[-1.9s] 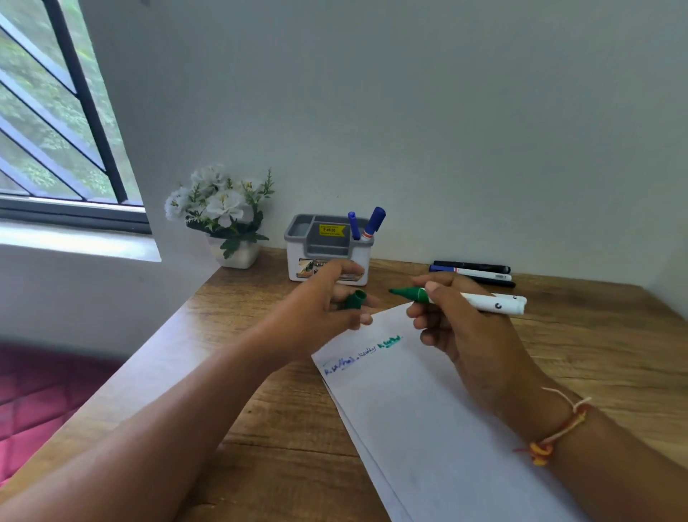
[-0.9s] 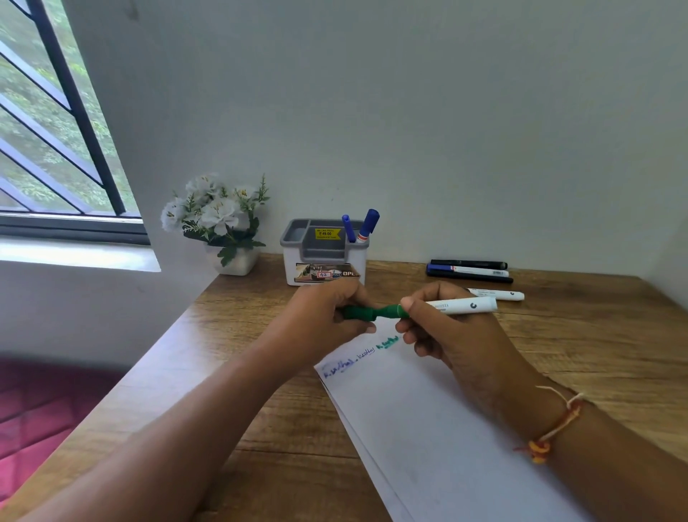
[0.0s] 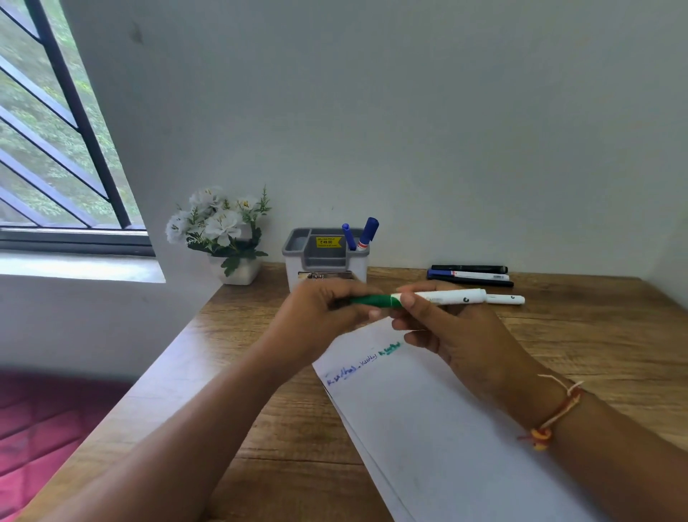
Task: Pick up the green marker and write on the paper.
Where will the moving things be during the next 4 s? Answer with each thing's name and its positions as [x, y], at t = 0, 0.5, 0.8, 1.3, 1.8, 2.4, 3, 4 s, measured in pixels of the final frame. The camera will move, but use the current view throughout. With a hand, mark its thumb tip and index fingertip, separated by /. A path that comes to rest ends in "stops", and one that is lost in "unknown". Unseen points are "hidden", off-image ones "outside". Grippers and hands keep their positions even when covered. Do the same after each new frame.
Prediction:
green marker with white barrel: [419, 299] [282, 252] [290, 238] [312, 250] [322, 246] [364, 307] [304, 228] [338, 242]
green marker cap: [371, 300] [261, 232] [267, 225] [304, 241] [320, 235] [385, 306] [292, 209] [344, 228]
left hand: [368, 306]/[378, 289] [279, 239]/[274, 234] [283, 230]/[281, 227] [311, 252]/[298, 232] [309, 250]/[309, 243] [356, 314]/[359, 294] [310, 234]/[308, 230] [338, 262]/[322, 245]
right hand: [413, 295]/[398, 288] [405, 308]/[396, 301] [399, 314]/[391, 309] [395, 319]/[388, 313] [390, 325]/[384, 313] [390, 333]/[384, 322] [380, 338]/[377, 326] [382, 337]/[379, 324]

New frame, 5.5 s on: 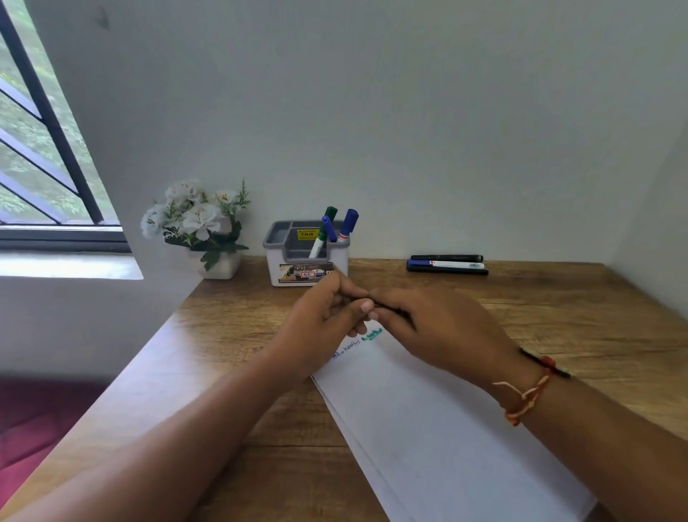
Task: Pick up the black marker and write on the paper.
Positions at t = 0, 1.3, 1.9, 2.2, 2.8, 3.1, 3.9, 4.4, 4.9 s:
black marker with white barrel: [385, 308] [429, 308] [431, 307] [430, 309] [433, 307] [433, 305] [435, 306] [437, 304] [441, 303]
left hand: [367, 304]/[367, 302] [362, 341]/[365, 327] [362, 342]/[368, 332] stops
right hand: [371, 306]/[360, 302] [403, 320]/[396, 323] [403, 322]/[404, 331] [402, 324]/[404, 332] [404, 322]/[408, 328] [405, 321]/[408, 326] [408, 318]/[412, 327] stops

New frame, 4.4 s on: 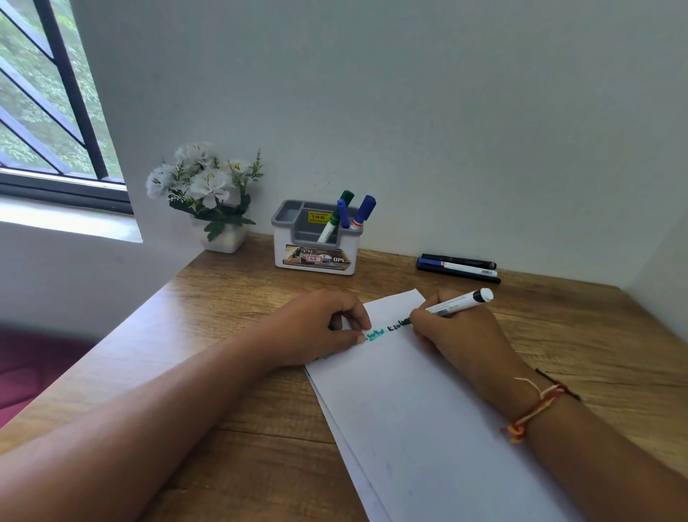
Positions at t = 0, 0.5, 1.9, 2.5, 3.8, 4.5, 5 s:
black marker with white barrel: [449, 307] [452, 306] [454, 292] [430, 301] [317, 209] [300, 219] [310, 225]
black marker cap: hidden hidden hidden [346, 280] [279, 197] [291, 206] [308, 216]
left hand: [366, 336]/[373, 328] [366, 335]/[373, 327] [344, 298]/[352, 296] [342, 267]/[350, 273] [264, 197]/[266, 180] [281, 204]/[285, 188] [309, 238]/[308, 208]
right hand: [418, 316]/[422, 327] [419, 313]/[420, 323] [429, 278]/[412, 281] [408, 290]/[390, 279] [429, 262]/[414, 260] [402, 293]/[397, 282] [408, 293]/[404, 285]

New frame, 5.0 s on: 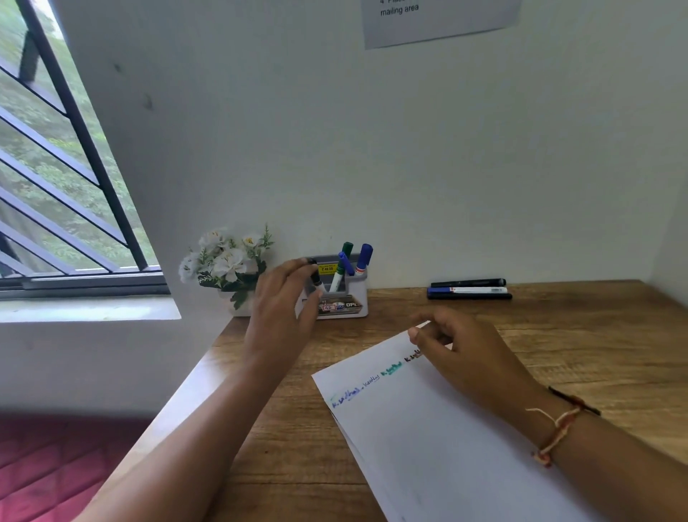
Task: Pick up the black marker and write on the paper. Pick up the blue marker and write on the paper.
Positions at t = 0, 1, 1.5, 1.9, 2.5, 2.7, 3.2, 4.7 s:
slim black marker with blue tip: [470, 296] [460, 309] [408, 338] [409, 341] [470, 311] [461, 326] stops
white paper sheets: [461, 441] [461, 441] [461, 441] [461, 441] [461, 441] [445, 451] [443, 445] [443, 445]
slim dark marker cap: hidden hidden [382, 333] [370, 338] [355, 345] [361, 362] [368, 368] [371, 371]
left hand: [318, 293]/[313, 268] [352, 326]/[355, 317] [390, 345]/[389, 333] [379, 333]/[382, 333] [361, 349]/[380, 342] [369, 368]/[386, 360] [382, 374]/[398, 358] [381, 373]/[405, 360]
right hand: [413, 328]/[409, 320] [461, 304]/[467, 298] [396, 340]/[385, 335] [399, 336]/[380, 324] [440, 325]/[432, 328] [434, 322]/[418, 334] [426, 345]/[417, 343] [427, 350]/[424, 351]

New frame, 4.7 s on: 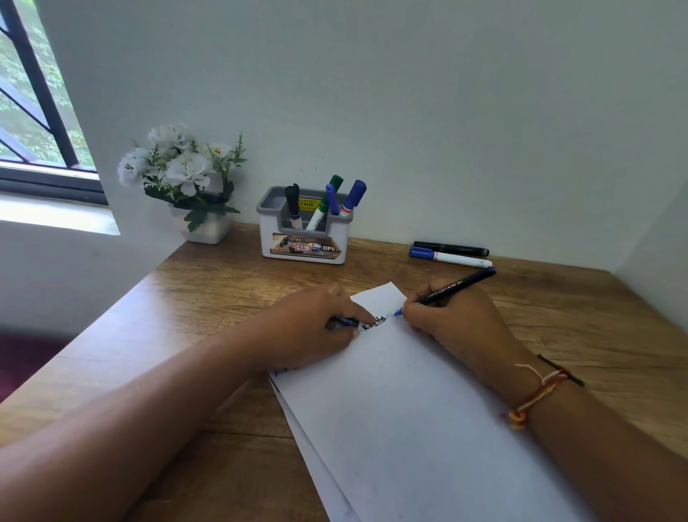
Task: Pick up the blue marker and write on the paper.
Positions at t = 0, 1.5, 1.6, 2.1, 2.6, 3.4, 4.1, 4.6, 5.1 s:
slim black marker with blue tip: [448, 290] [457, 281] [455, 282] [412, 295] [399, 267] [253, 184] [282, 198] [282, 215] [282, 215]
slim dark marker cap: [344, 322] [347, 281] [351, 282] [362, 297] [346, 259] [226, 166] [280, 188] [278, 210] [278, 210]
left hand: [355, 326]/[383, 316] [357, 289]/[373, 272] [361, 292]/[377, 277] [368, 309]/[390, 288] [361, 263]/[365, 242] [249, 179]/[223, 148] [280, 195]/[288, 167] [392, 266]/[389, 268] [369, 293]/[371, 293]
right hand: [410, 308]/[406, 309] [432, 268]/[413, 274] [429, 269]/[410, 276] [393, 293]/[395, 297] [409, 275]/[397, 269] [391, 301]/[385, 300] [383, 309]/[375, 301] [414, 287]/[406, 287] [451, 268]/[457, 251]

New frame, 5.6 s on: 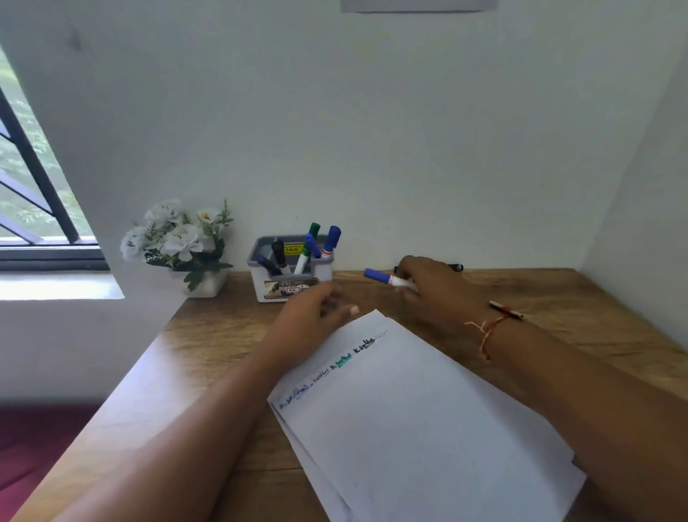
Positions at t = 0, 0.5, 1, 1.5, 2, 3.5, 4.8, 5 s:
blue marker with white barrel: [400, 282] [379, 327] [377, 340] [447, 257] [407, 385] [360, 384] [370, 371] [369, 369]
blue marker cap: [376, 276] [356, 318] [346, 327] [287, 308] [288, 346] [285, 353] stops
left hand: [357, 304]/[351, 291] [357, 325]/[362, 321] [337, 327]/[341, 327] [294, 316]/[307, 317] [313, 359]/[322, 362] [308, 386]/[327, 357] stops
right hand: [397, 286]/[399, 282] [359, 325]/[357, 330] [364, 340]/[355, 336] [430, 295]/[419, 291] [369, 416]/[367, 374] [319, 400]/[320, 403] [329, 387]/[333, 390] [330, 385]/[334, 387]

